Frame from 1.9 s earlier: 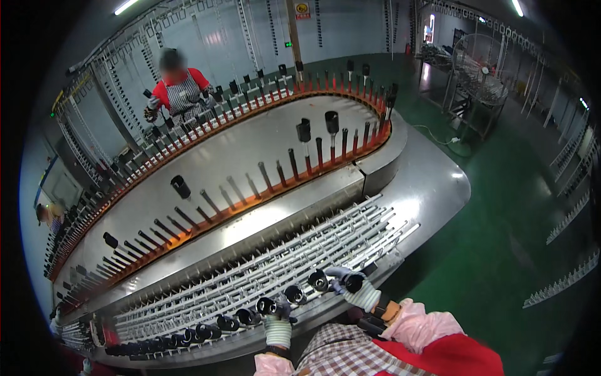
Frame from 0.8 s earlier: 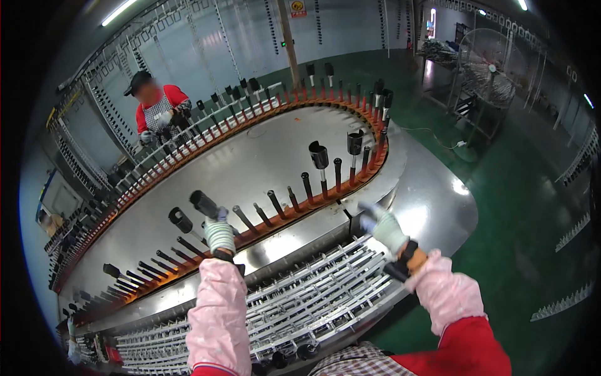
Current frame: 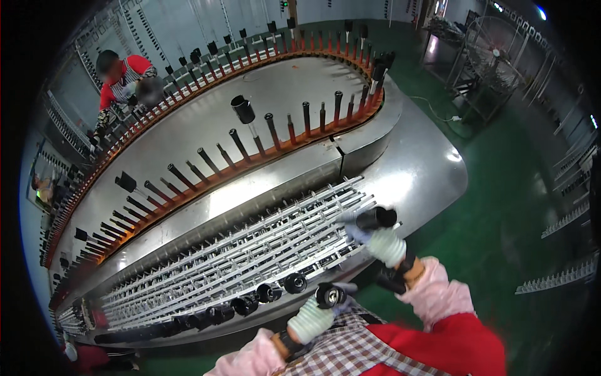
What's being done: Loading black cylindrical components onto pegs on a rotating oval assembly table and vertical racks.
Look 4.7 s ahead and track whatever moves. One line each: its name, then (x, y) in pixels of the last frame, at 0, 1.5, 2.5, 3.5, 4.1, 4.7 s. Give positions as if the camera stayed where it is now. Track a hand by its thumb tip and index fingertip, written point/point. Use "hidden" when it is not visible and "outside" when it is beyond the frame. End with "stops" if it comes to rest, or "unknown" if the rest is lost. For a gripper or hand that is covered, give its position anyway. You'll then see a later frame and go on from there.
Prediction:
long white peg rack: (230, 315) (238, 274) hidden outside hidden hidden
left hand: (346, 300)/(355, 288) (156, 277)/(161, 276) unknown
right hand: (350, 224)/(346, 217) (409, 237)/(413, 234) (455, 373)/(459, 371) outside (296, 374)/(295, 369) (202, 350)/(201, 345)

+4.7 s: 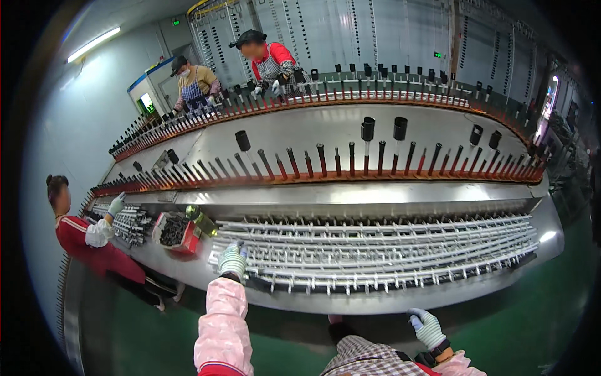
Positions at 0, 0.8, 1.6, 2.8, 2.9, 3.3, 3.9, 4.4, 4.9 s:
long white peg rack: (366, 276) (347, 289) (372, 276) (357, 291) (362, 291) (332, 287) stops
black cylindrical component: hidden hidden hidden (220, 142) (219, 128) (281, 148) (183, 181) (218, 281) (218, 266)
black cylindrical component: hidden hidden hidden (326, 132) (326, 132) (285, 138) (194, 156) (232, 265) (242, 252)
black cylindrical component: hidden hidden hidden hidden hidden hidden (374, 113) (280, 277) (285, 260)
left hand: (245, 247)/(242, 243) (256, 230)/(256, 224) (241, 285)/(240, 273) (229, 146)/(227, 151) (231, 130)/(234, 133) (294, 155)/(293, 155) (205, 174)/(211, 171) (244, 269)/(252, 267) (256, 267)/(256, 257)
right hand: (413, 318)/(411, 313) (376, 254)/(376, 248) (431, 262)/(419, 256) (437, 282)/(441, 276) (444, 282)/(447, 276) (413, 178)/(417, 171) (375, 129)/(377, 127) (274, 281)/(273, 273) (291, 278)/(294, 270)

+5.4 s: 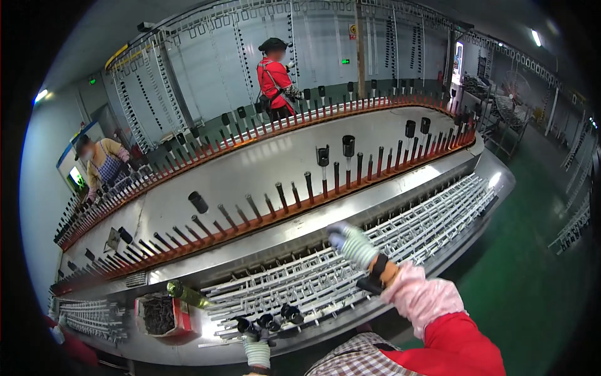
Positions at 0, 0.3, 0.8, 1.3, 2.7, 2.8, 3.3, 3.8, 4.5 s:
long white peg rack: (366, 296) (374, 306) (380, 303) (370, 316) (380, 293) (382, 292) (391, 297) (387, 302) (361, 309)
black cylindrical component: (348, 145) (333, 152) (415, 151) (407, 164) (351, 292) stops
black cylindrical component: hidden (416, 112) (416, 112) (394, 144) (321, 306) stops
black cylindrical component: hidden hidden hidden hidden (396, 130) (396, 130) (398, 129) (428, 139) (403, 301)
black cylindrical component: hidden hidden hidden hidden hidden hidden (443, 119) (423, 129) (392, 278)
left hand: (265, 330)/(260, 325) (263, 340)/(263, 339) (262, 340)/(256, 337) (257, 345)/(253, 339) (261, 331)/(262, 329) (266, 340)/(260, 340) (263, 337)/(259, 333) (264, 339)/(255, 334) (247, 341)/(244, 339)
right hand: (332, 239)/(329, 230) (333, 179)/(339, 166) (402, 150)/(404, 152) (381, 167)/(378, 166) (394, 195)/(392, 188) (402, 175)/(404, 166) (378, 142)/(379, 138) (416, 142)/(417, 143) (383, 285)/(371, 289)

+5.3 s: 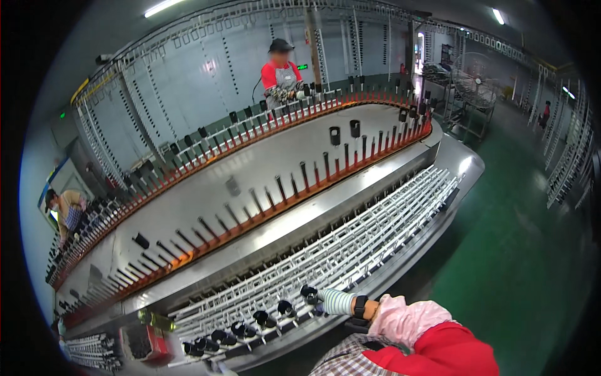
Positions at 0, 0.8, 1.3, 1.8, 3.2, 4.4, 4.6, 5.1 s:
long white peg rack: (319, 310) (332, 300) (346, 302) (325, 312) (351, 285) (364, 287) stops
black cylindrical component: (310, 294) hidden hidden (290, 327) hidden hidden hidden hidden
black cylindrical component: hidden (339, 125) (383, 132) (387, 228) (349, 273) hidden hidden (354, 279)
black cylindrical component: hidden (393, 114) (379, 122) (365, 225) (324, 295) stops
black cylindrical component: hidden hidden hidden hidden (307, 144) (259, 168) (363, 190) (359, 291)
black cylindrical component: hidden hidden hidden hidden hidden (391, 112) (412, 126) (390, 256)
black cylindrical component: hidden hidden hidden hidden hidden (399, 125) (425, 142) (402, 268)
left hand: (217, 360)/(209, 359) (314, 322)/(307, 315) (312, 323)/(304, 323) (306, 324)/(304, 323) (295, 192)/(294, 192) (270, 176)/(257, 179) (360, 202)/(351, 211) (361, 284)/(360, 281)
right hand: (317, 307)/(311, 303) (327, 145)/(326, 145) (368, 141)/(371, 142) (356, 240)/(346, 241) (345, 289)/(333, 284) (381, 130)/(380, 133) (396, 152)/(390, 150) (380, 263)/(374, 269)

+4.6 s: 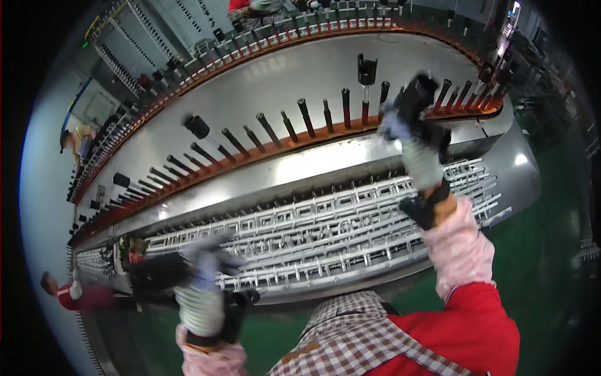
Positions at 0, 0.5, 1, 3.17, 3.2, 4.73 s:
long white peg rack: (282, 288) (282, 288) (280, 281) (351, 279) (350, 275) hidden
black cylindrical component: (158, 273) (272, 294) (271, 264) (268, 297) (268, 297) hidden
black cylindrical component: (416, 96) (296, 291) (290, 287) (290, 287) (290, 287) hidden
black cylindrical component: (436, 139) (317, 303) (336, 263) (323, 281) (323, 281) hidden
left hand: (214, 245)/(226, 238) (287, 281)/(290, 275) (290, 271)/(289, 261) (358, 273)/(353, 260) (356, 273)/(352, 263) (329, 280)/(325, 276)
right hand: (384, 127)/(382, 118) (316, 269)/(307, 272) (329, 263)/(329, 260) (402, 266)/(394, 256) (396, 269)/(389, 258) (446, 58)/(442, 60)

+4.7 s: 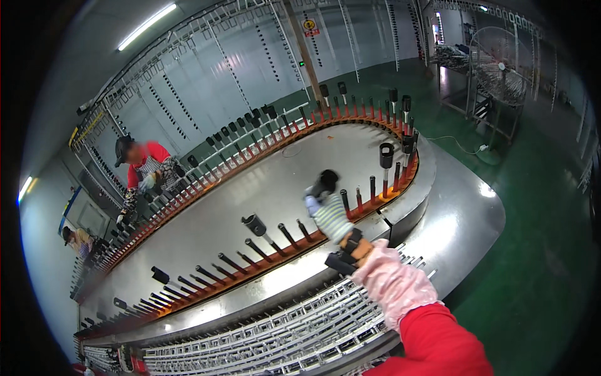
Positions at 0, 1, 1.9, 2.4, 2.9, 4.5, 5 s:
black cylindrical component: (325, 183) (339, 369) (316, 351) (311, 366) stops
black cylindrical component: hidden (328, 345) (287, 375) stops
black cylindrical component: hidden hidden hidden (361, 164) (336, 182) (337, 358) (337, 358)
black cylindrical component: hidden hidden hidden hidden hidden (340, 174) (379, 333)
left hand: outside (262, 372)/(269, 371) (275, 365)/(273, 361) (267, 367)/(265, 363) outside/(263, 375) outside (259, 367)/(262, 366)
right hand: (312, 193)/(312, 195) (331, 332)/(321, 331) (320, 355)/(319, 347) (373, 219)/(375, 206) (324, 201)/(323, 195) (338, 194)/(338, 188) (362, 343)/(360, 336)

